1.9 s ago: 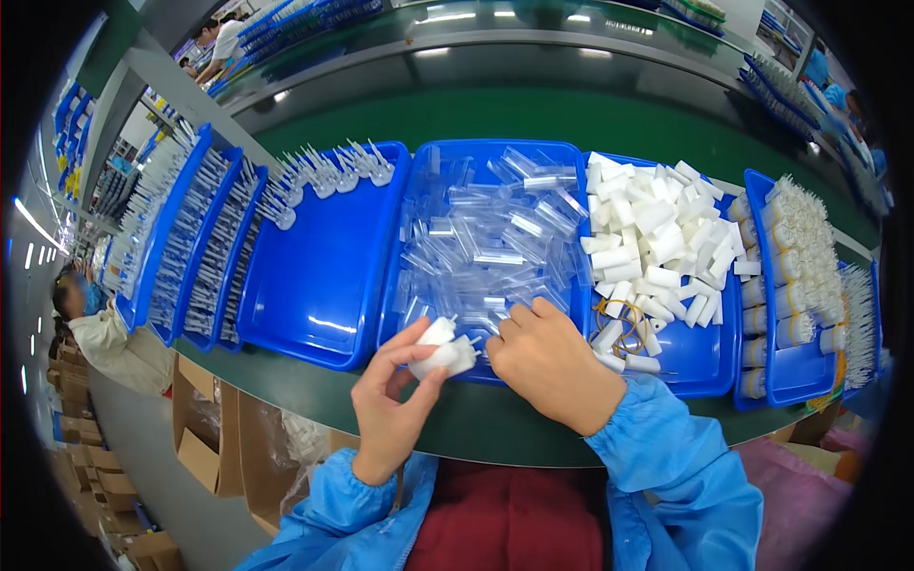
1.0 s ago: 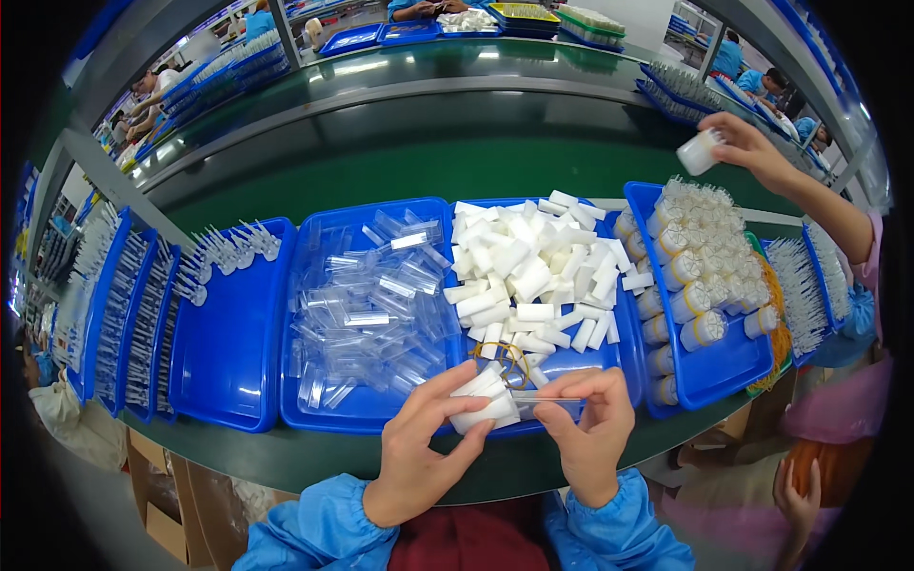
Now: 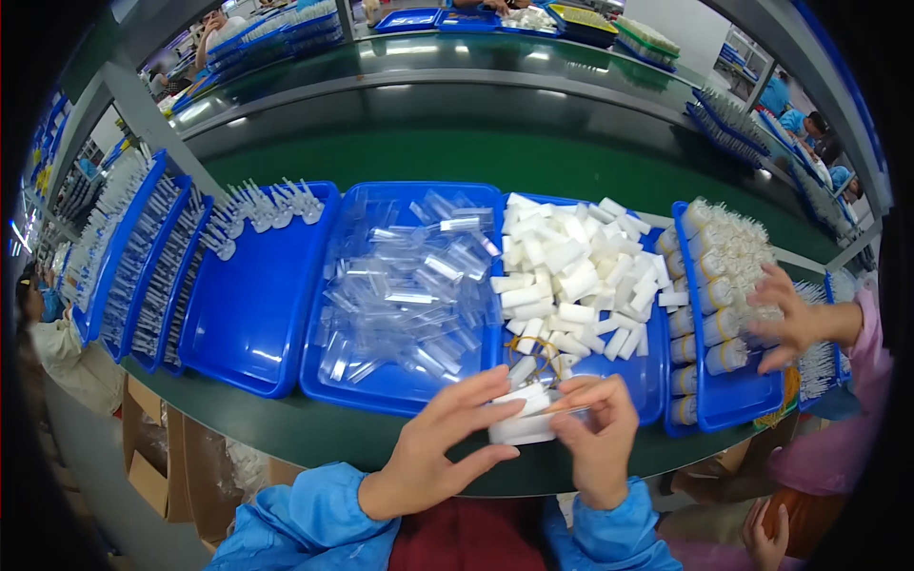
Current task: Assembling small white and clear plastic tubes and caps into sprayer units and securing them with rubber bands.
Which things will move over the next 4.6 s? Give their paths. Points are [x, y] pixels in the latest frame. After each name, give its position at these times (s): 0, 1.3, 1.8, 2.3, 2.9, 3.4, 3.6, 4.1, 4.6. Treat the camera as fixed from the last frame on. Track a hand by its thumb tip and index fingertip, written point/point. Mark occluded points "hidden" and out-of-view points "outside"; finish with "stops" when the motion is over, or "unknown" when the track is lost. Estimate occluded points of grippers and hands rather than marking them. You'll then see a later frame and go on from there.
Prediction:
white tube sprayer assembly: [523, 415] [422, 431] [381, 405] [445, 416] [449, 419] [453, 413] [452, 397] [483, 404] [473, 434]
clear plastic sleeve: hidden hidden hidden [491, 400] [488, 427] [478, 422] [473, 400] [495, 410] hidden
left hand: [502, 446]/[513, 408] [419, 452]/[424, 424] [380, 426]/[376, 399] [433, 438]/[437, 411] [446, 438]/[450, 416] [450, 437]/[453, 408] [447, 428]/[452, 394] [467, 448]/[464, 384] [461, 446]/[465, 413]
right hand: [542, 425]/[574, 400] [435, 441]/[434, 426] [444, 382]/[441, 359] [483, 412]/[496, 364] [493, 438]/[499, 412] [483, 431]/[485, 403] [482, 421]/[492, 369] [474, 423]/[512, 360] [466, 457]/[476, 411]

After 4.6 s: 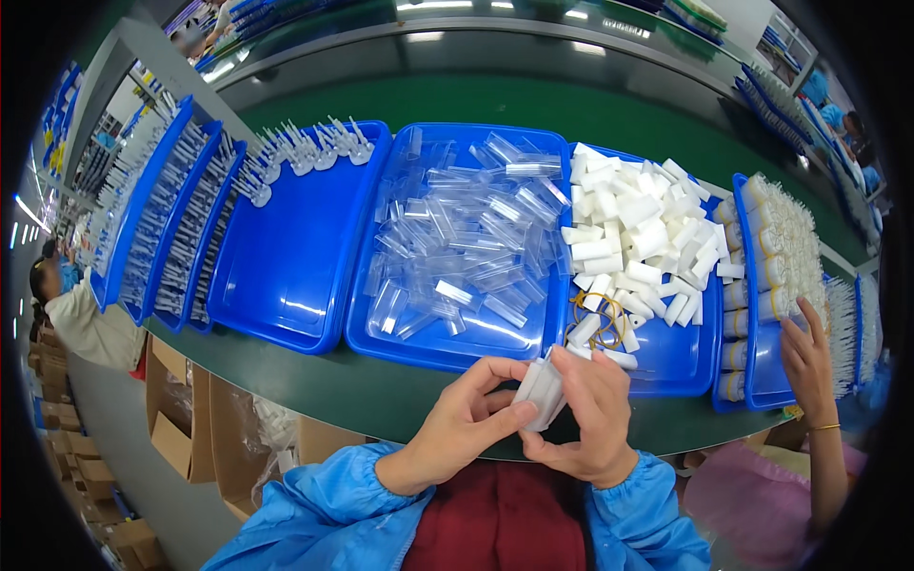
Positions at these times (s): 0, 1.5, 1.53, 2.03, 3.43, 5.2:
white tube sprayer assembly: [540, 394] [500, 370] [503, 369] [510, 369] [556, 401] [581, 391]
clear plastic sleeve: hidden [562, 360] [565, 359] [559, 380] [561, 405] hidden
left hand: [526, 407]/[529, 371] [497, 393]/[505, 361] [499, 393]/[506, 361] [505, 392]/[515, 363] [538, 413]/[544, 368] [561, 419]/[575, 389]
right hand: [527, 419]/[553, 370] [552, 369]/[573, 326] [554, 370]/[575, 330] [547, 383]/[577, 358] [532, 419]/[569, 367] [653, 410]/[685, 385]

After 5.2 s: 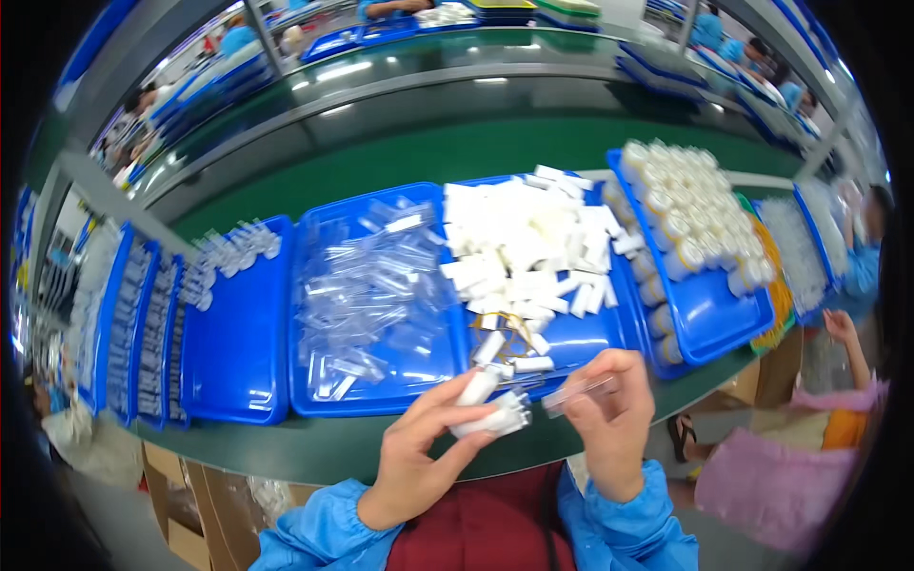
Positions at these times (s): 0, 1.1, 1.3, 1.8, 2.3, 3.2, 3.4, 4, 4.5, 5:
white tube sprayer assembly: [490, 405] [477, 400] [465, 396] [477, 394] [466, 412] [421, 405] [421, 403] [446, 400] [446, 400] [436, 375]
clear plastic sleeve: [578, 394] [509, 402] [492, 396] [486, 399] hidden hidden hidden hidden hidden hidden
clear plastic sleeve: hidden hidden hidden hidden hidden [460, 374] [464, 381] [470, 394] [471, 395] hidden
left hand: [481, 435]/[481, 405] [477, 424]/[477, 391] [469, 422]/[465, 382] [467, 428]/[456, 373] [454, 433]/[447, 391] [420, 432]/[416, 396] [426, 432]/[423, 398] [447, 421]/[447, 397] [444, 420]/[442, 395] [420, 408]/[413, 364]
right hand: [559, 403]/[590, 369] [487, 409]/[509, 377] [476, 406]/[497, 357] [471, 424]/[483, 356] [461, 447]/[466, 378] [452, 377]/[451, 334] [457, 389]/[469, 351] [474, 390]/[487, 357] [466, 402]/[480, 367] [428, 414]/[459, 324]

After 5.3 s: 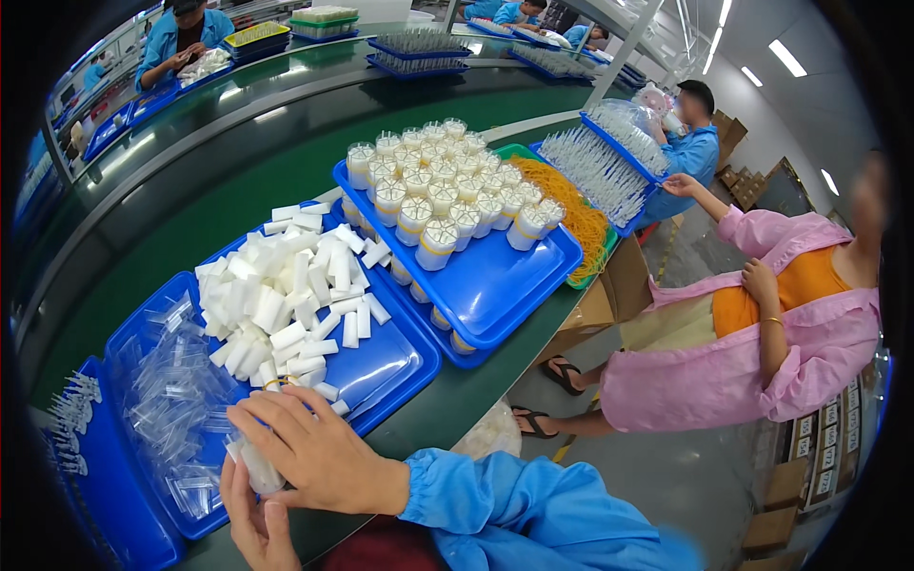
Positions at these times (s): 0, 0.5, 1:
white tube sprayer assembly: [257, 463] [283, 487] [303, 521]
left hand: [273, 498]/[241, 457] [266, 486]/[275, 450] [339, 525]/[338, 500]
right hand: [270, 495]/[235, 407] [303, 516]/[253, 456] [324, 542]/[270, 495]

